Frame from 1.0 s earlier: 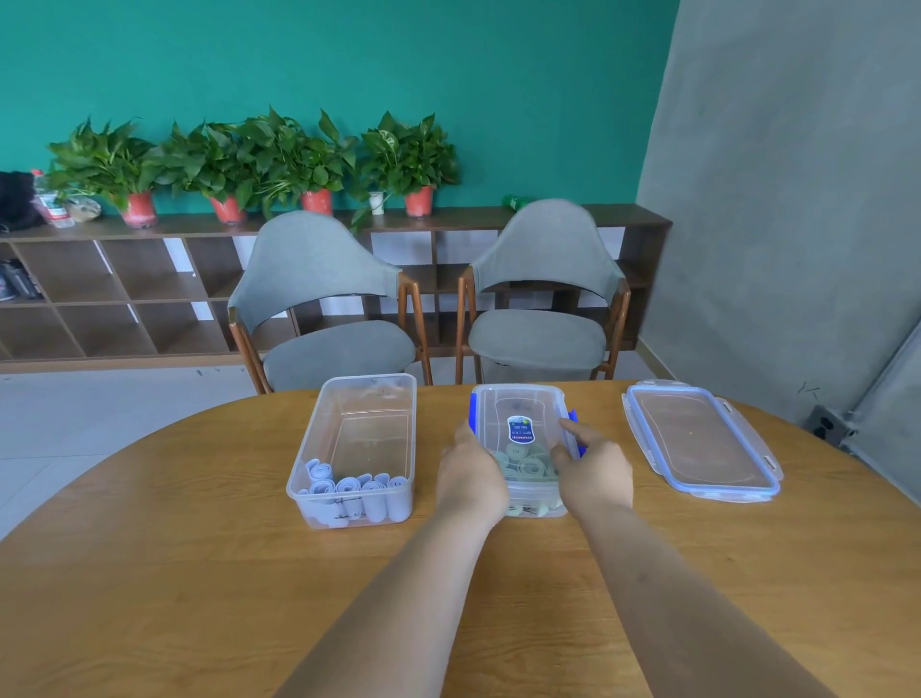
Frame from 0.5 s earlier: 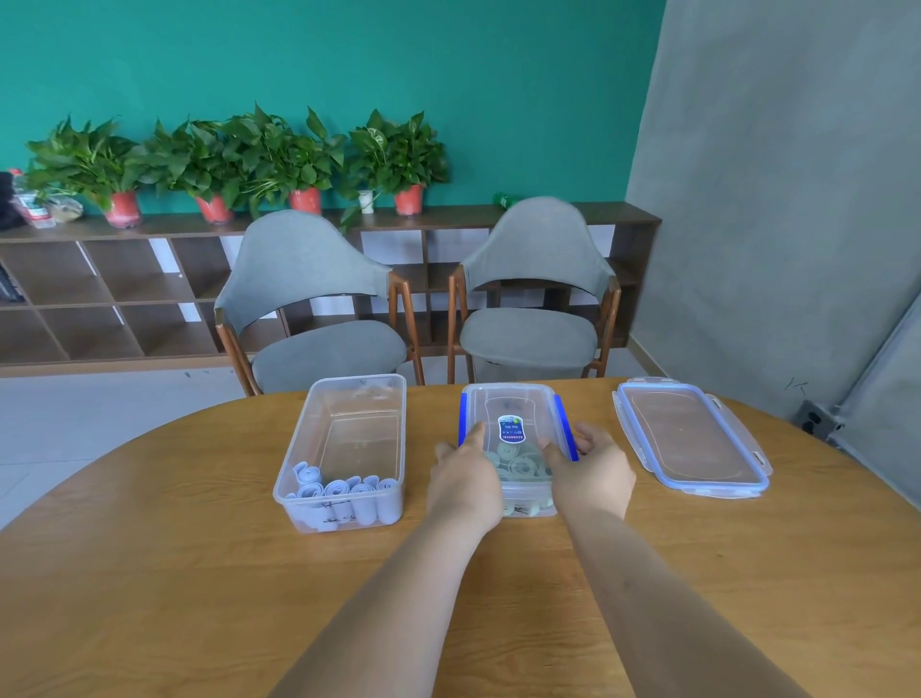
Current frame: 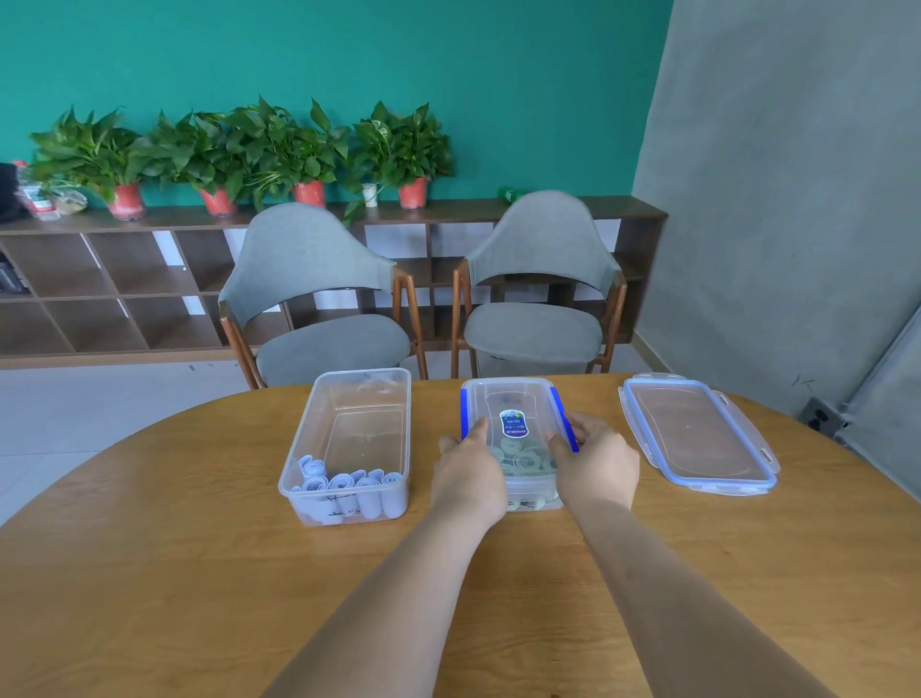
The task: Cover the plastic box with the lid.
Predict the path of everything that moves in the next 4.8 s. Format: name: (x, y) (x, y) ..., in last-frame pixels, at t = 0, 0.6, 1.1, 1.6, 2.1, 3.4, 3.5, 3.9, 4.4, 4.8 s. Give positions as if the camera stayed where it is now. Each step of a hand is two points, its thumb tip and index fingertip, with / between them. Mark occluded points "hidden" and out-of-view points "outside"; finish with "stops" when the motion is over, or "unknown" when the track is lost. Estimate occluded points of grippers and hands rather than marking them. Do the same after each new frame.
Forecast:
clear lid with pale blue rim: (698, 433) (698, 433) (698, 433) (705, 427) (655, 357) (352, 427) (347, 424) (356, 425) stops
left hand: (481, 481)/(477, 410) (489, 455)/(469, 399) (602, 445)/(611, 422) (617, 448)/(625, 431) (594, 422)/(597, 416) (272, 451)/(278, 441) (273, 449)/(284, 447) (285, 446)/(289, 428) (288, 443)/(301, 422) (307, 431)/(300, 419)
right hand: (555, 428)/(574, 408) (578, 414)/(583, 404) (671, 461)/(669, 451) (694, 472)/(690, 459) (709, 378)/(726, 395) (415, 441)/(414, 428) (410, 436)/(399, 432) (417, 447)/(418, 415) (416, 456)/(419, 431) (400, 429)/(412, 399)

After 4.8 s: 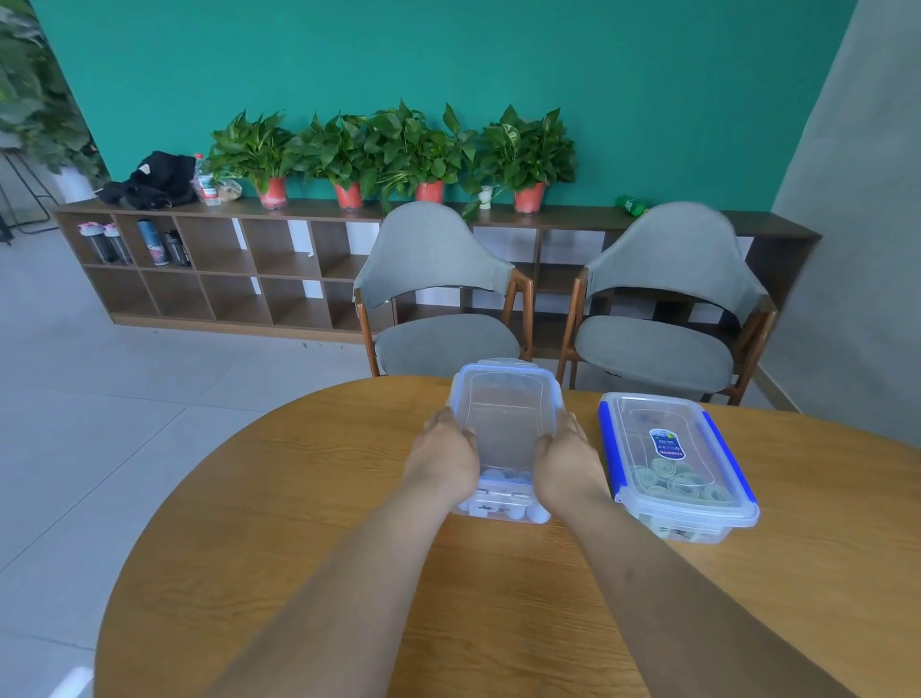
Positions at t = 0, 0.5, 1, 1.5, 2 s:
left hand: (463, 424)/(451, 411) (464, 423)/(461, 409) (522, 495)/(518, 434) (518, 492)/(513, 442) (521, 495)/(506, 427)
right hand: (553, 437)/(562, 408) (556, 433)/(554, 413) (550, 444)/(553, 426) (527, 407)/(529, 383) (504, 379)/(502, 362)

